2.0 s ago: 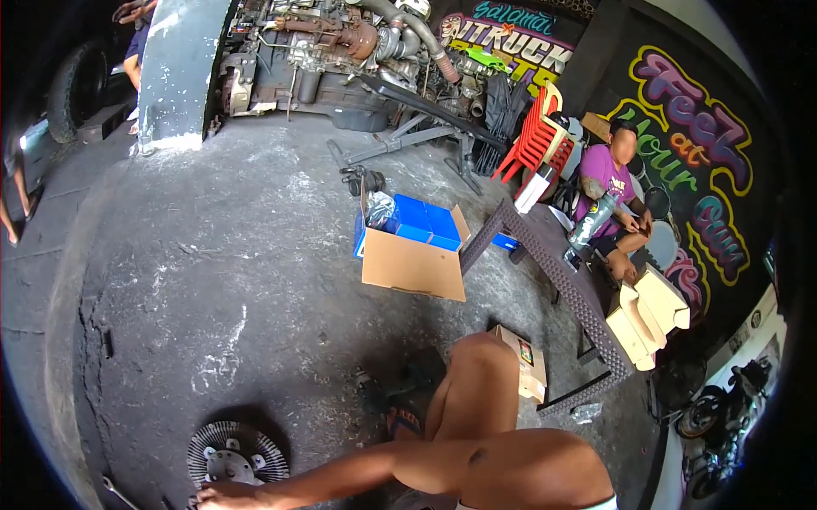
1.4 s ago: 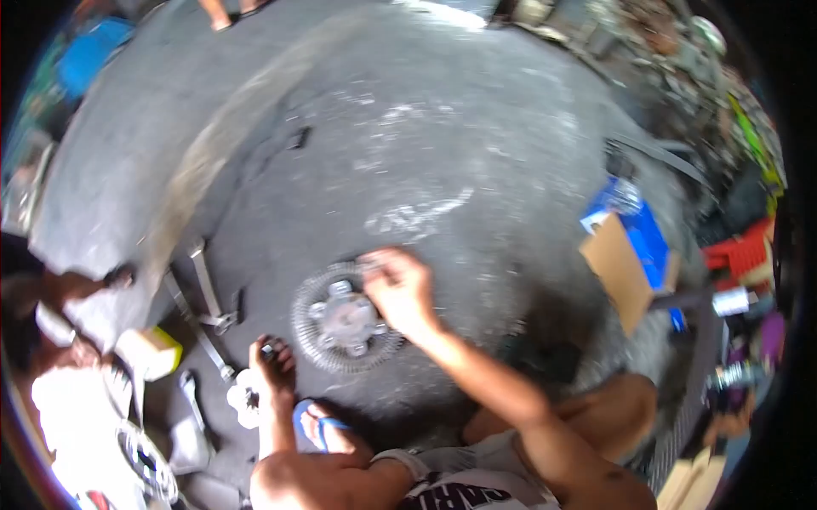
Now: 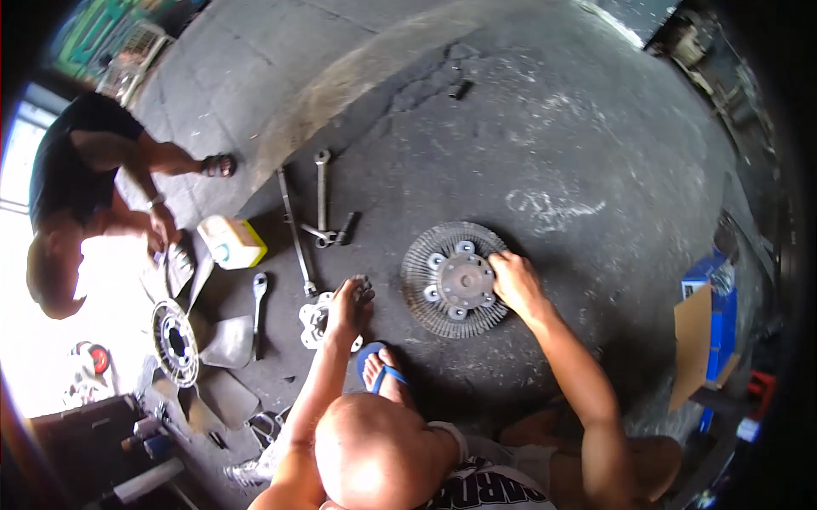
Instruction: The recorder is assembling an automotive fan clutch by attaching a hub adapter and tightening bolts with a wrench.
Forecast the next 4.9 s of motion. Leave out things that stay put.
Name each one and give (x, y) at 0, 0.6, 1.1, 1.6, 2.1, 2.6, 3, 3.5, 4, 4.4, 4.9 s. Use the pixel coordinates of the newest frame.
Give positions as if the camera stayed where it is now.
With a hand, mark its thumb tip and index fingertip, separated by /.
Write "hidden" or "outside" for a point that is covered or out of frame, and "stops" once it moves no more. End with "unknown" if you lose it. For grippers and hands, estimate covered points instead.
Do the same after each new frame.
left hand: (360, 281)/(364, 279) (322, 248)/(327, 252) (392, 268)/(396, 269) (401, 253)/(418, 248) (438, 230)/(449, 227) (424, 252)/(431, 239) (423, 268)/(415, 262) (424, 272)/(425, 266) stops
right hand: (501, 273)/(496, 266) (506, 273)/(496, 261) (498, 276)/(500, 264) (497, 256)/(498, 245) (456, 242)/(455, 229) (482, 254)/(474, 242) (479, 255)/(471, 246) (480, 258)/(486, 246) (479, 253)/(477, 242) (479, 253)/(485, 243) (482, 250)/(488, 240)

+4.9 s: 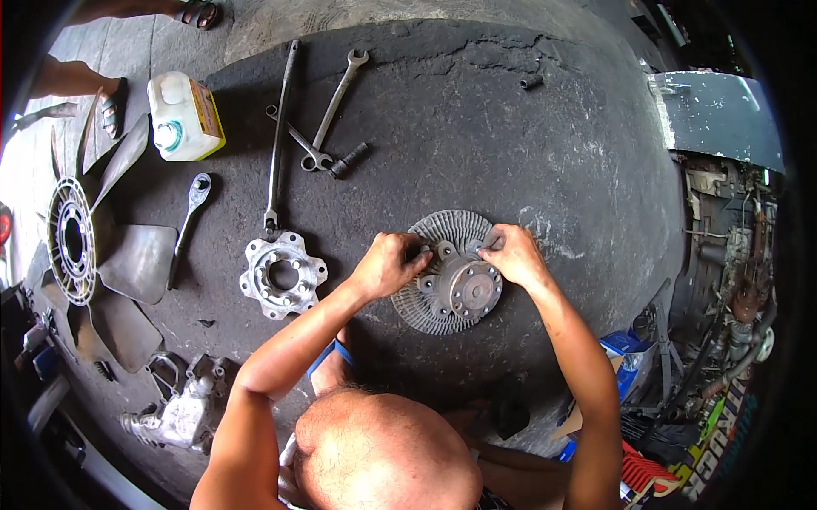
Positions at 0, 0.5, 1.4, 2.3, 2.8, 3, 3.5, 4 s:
left hand: (428, 256)/(419, 249) (429, 258)/(422, 250) (445, 259)/(445, 244) (443, 263)/(457, 244) (440, 263)/(450, 243) (443, 262)/(448, 243) stops
right hand: (482, 251)/(491, 243) (486, 256)/(494, 243) (478, 248)/(497, 249) (475, 246)/(494, 238) (453, 256)/(467, 247) stops

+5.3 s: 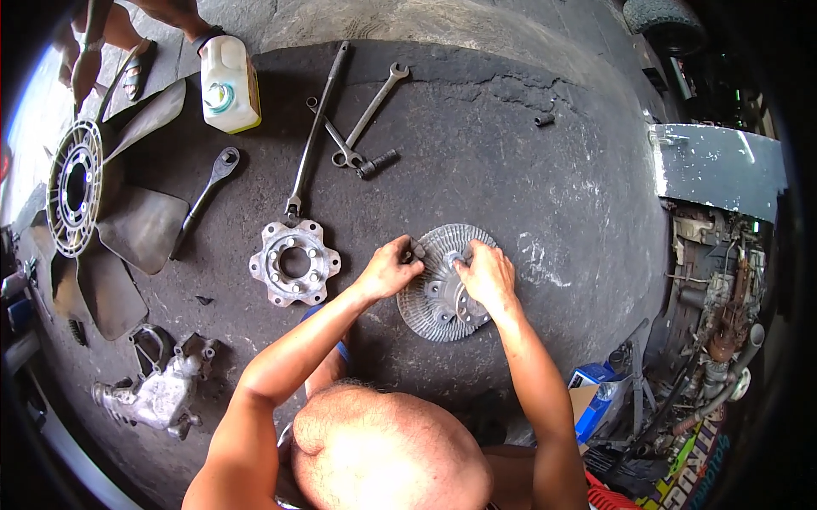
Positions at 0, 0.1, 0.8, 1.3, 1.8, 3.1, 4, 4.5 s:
left hand: (420, 265)/(415, 252) (422, 269)/(419, 254) (447, 271)/(450, 252) (446, 274)/(449, 249) (427, 258)/(425, 241) (400, 308)/(410, 292) stops
right hand: (459, 262)/(471, 255) (459, 261)/(469, 253) (460, 268)/(467, 256) (459, 260)/(479, 251) (454, 255)/(469, 246) (460, 318)/(468, 317) stops

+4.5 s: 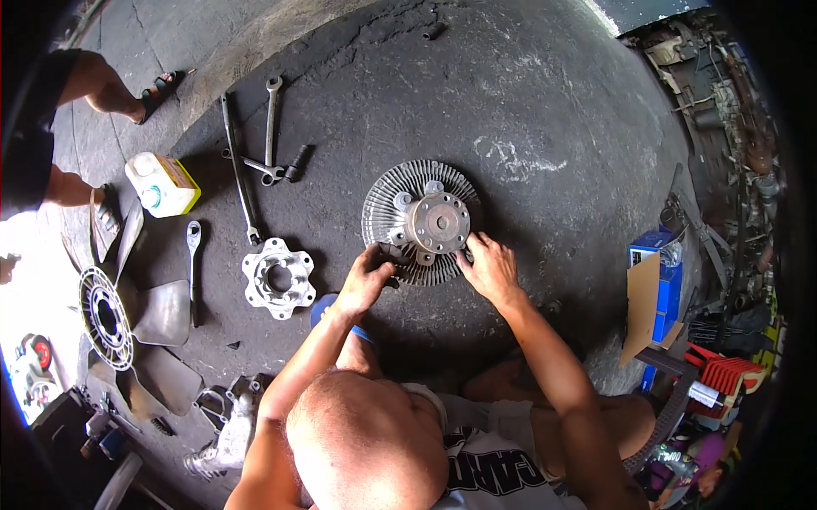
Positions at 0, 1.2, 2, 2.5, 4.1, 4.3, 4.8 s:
short steel bolt: hidden hidden (411, 286) (416, 283) (443, 264) stops
left hand: (393, 266)/(398, 250) (399, 264)/(400, 257) (404, 271)/(395, 261) (400, 257)/(404, 255) (393, 245)/(390, 244) (398, 250)/(391, 241) (398, 249)/(402, 233)
right hand: (454, 255)/(470, 244) (444, 246)/(462, 238) (412, 300)/(417, 277) (419, 288)/(423, 271) (430, 264)/(447, 260) (430, 268)/(448, 266) (426, 268)/(438, 262)

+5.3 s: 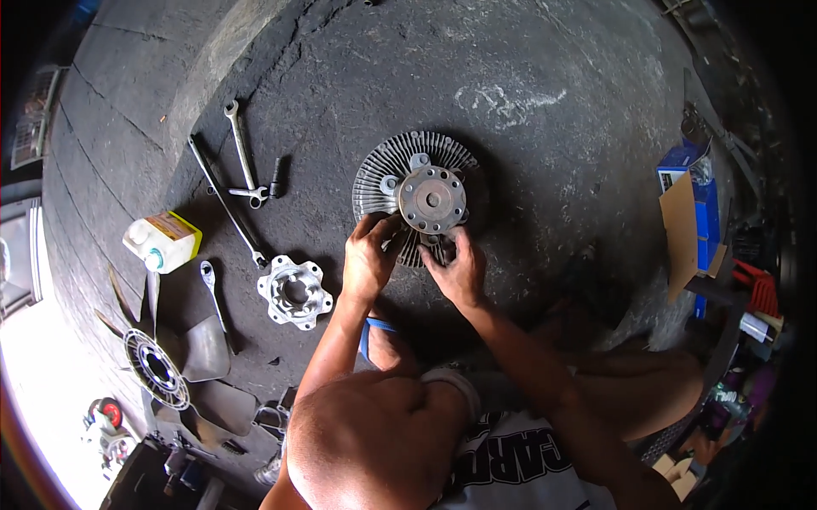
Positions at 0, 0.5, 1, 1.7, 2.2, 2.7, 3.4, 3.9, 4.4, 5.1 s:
left hand: (400, 236)/(400, 217) (387, 230)/(390, 218) (388, 230)/(385, 219) (387, 232)/(382, 218) (390, 233)/(377, 216) (383, 232)/(377, 216) (394, 235)/(380, 216) (391, 234)/(380, 213) (394, 235)/(384, 215) (397, 233)/(381, 224)
right hand: (427, 247)/(442, 234) (419, 249)/(428, 227) (415, 245)/(428, 229) (415, 244)/(425, 229) (417, 252)/(428, 232) (418, 250)/(431, 232) (415, 247)/(432, 230) (417, 243)/(428, 228) (421, 244)/(434, 233) (457, 222)/(470, 210)

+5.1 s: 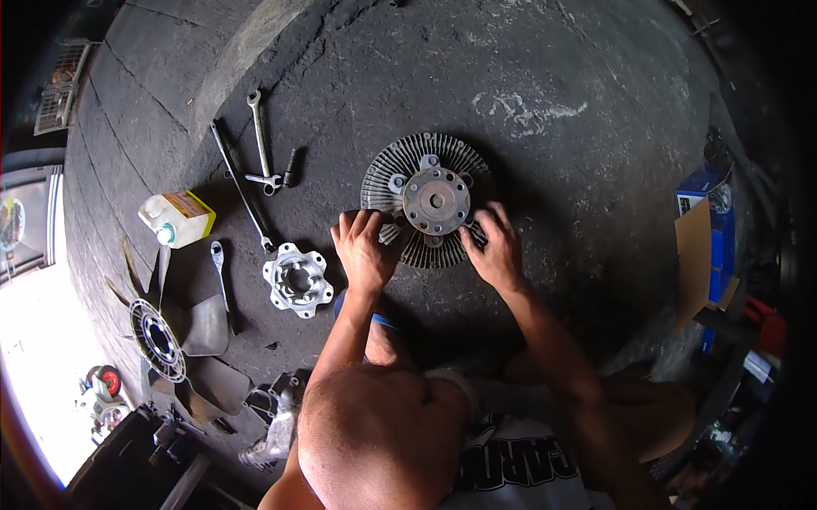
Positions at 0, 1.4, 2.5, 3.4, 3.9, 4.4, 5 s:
left hand: (403, 232)/(387, 221) (399, 231)/(386, 212) (403, 233)/(394, 215) (405, 229)/(395, 217) (423, 246)/(411, 234) (431, 256)/(430, 233) (432, 254)/(429, 238)
right hand: (463, 226)/(477, 215) (461, 224)/(478, 208) (466, 228)/(479, 213) (461, 230)/(475, 216) (469, 221)/(482, 212) (474, 188)/(474, 172) (473, 188)/(469, 166)

